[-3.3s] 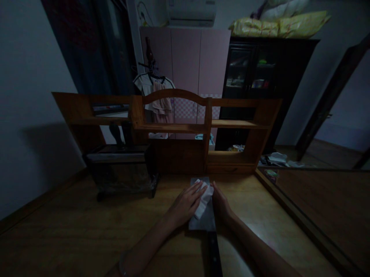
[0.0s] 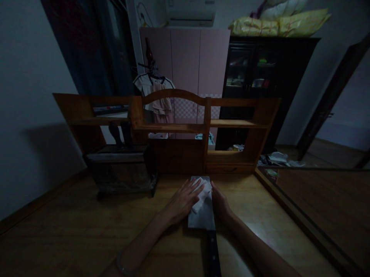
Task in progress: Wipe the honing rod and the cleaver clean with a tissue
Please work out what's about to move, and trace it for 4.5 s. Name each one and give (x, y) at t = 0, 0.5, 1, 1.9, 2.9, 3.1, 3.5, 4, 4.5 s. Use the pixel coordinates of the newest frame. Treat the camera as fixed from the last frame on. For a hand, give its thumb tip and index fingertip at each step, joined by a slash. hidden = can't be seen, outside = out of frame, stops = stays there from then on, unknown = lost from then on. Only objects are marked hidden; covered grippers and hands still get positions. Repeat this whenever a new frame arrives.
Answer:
white tissue: (202, 194) (202, 195) (202, 196) (203, 196) (205, 205) (198, 189) (207, 201) (208, 208) (201, 194)
left hand: (200, 200)/(206, 186) (201, 201)/(207, 186) (202, 204)/(208, 190) (204, 207)/(208, 189) (208, 218)/(214, 196) (200, 202)/(202, 183) (209, 217)/(212, 193) (210, 220)/(218, 199) (204, 205)/(207, 185)

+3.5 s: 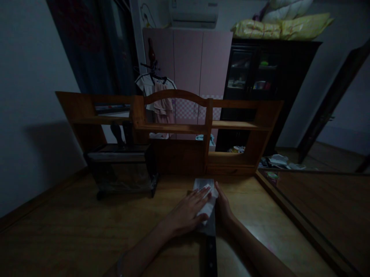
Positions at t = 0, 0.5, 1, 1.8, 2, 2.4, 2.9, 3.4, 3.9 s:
white tissue: (208, 203) (209, 210) (202, 196) (195, 199) (195, 197) (195, 198) (207, 212) (210, 212) (212, 184)
steel cleaver with black handle: (208, 222) (207, 221) (206, 221) (207, 220) (207, 219) (206, 219) (208, 220) (209, 222) (206, 215)
left hand: (210, 219)/(213, 195) (211, 222)/(219, 201) (205, 206)/(208, 187) (188, 190)/(203, 192) (187, 187)/(202, 187) (189, 189)/(203, 188) (207, 215)/(216, 205) (211, 225)/(220, 203) (213, 191)/(220, 179)
right hand: (215, 184)/(202, 188) (218, 184)/(206, 188) (217, 182)/(203, 183) (214, 184)/(205, 185) (213, 187)/(205, 188) (212, 193)/(205, 192) (215, 185)/(208, 186) (219, 183)/(206, 188) (220, 180)/(208, 178)

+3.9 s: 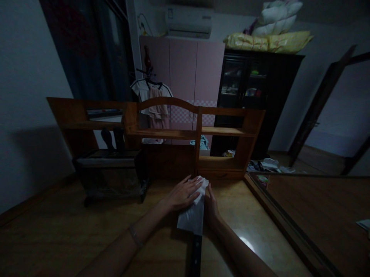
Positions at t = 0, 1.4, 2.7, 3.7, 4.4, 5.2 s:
white tissue: (199, 189) (187, 199) (188, 218) (186, 214) (200, 217) (198, 231)
left hand: (200, 195)/(207, 184) (186, 211)/(192, 193) (187, 234)/(193, 209) (185, 222)/(192, 203) (203, 230)/(209, 209) (197, 247)/(208, 228)
right hand: (208, 184)/(197, 182) (207, 185)/(193, 187) (208, 186)/(193, 189) (205, 186)/(194, 191) (205, 187)/(195, 191) (207, 186)/(198, 187)

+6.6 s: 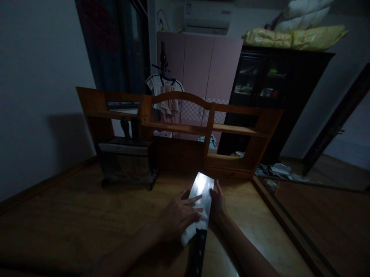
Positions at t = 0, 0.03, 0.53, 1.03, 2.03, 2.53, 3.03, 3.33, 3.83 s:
white tissue: (193, 225) (191, 223) (201, 218) (203, 224) (198, 219) (200, 196) (195, 187) stops
left hand: (199, 216)/(206, 219) (197, 213)/(204, 218) (205, 210)/(212, 216) (207, 216)/(212, 223) (199, 209)/(211, 220) (199, 201)/(208, 189) (195, 195)/(201, 183) (192, 194)/(199, 182) (191, 193)/(190, 173)
right hand: (213, 182)/(201, 185) (213, 182)/(201, 184) (214, 181)/(203, 182) (213, 181)/(204, 184) (211, 181)/(200, 184) (211, 183)/(203, 182) (208, 182)/(202, 181) (206, 184)/(201, 181) (206, 185)/(203, 183)

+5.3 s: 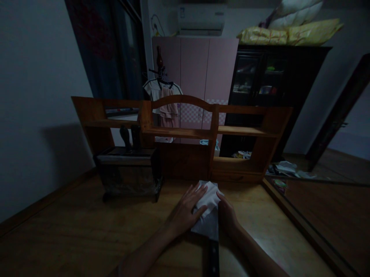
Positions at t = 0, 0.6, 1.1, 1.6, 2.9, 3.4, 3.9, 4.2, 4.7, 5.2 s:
white tissue: (208, 198) (208, 199) (212, 205) (212, 203) (206, 218) (205, 218) (207, 211) (212, 204) (213, 206) (211, 201)
left hand: (207, 208)/(209, 190) (206, 211)/(212, 197) (208, 214)/(217, 201) (209, 216)/(218, 203) (199, 209)/(206, 218) (203, 215)/(204, 222) (199, 207)/(209, 210) (206, 214)/(217, 206) (207, 215)/(218, 206) (206, 213)/(217, 202)

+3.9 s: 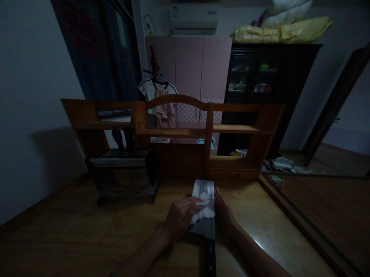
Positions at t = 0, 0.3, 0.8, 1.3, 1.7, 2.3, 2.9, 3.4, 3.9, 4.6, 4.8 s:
white tissue: (202, 210) (208, 203) (209, 205) (207, 200) (207, 200) (207, 200) (206, 201) (206, 200) (206, 200) (205, 197) (205, 197)
left hand: (194, 207)/(205, 209) (202, 213)/(212, 204) (204, 214)/(214, 205) (202, 212)/(213, 200) (203, 215)/(212, 202) (203, 212)/(211, 203) (201, 205)/(211, 202) (204, 211)/(211, 199) (206, 217)/(211, 198) (204, 215)/(207, 195) (204, 214)/(207, 195)

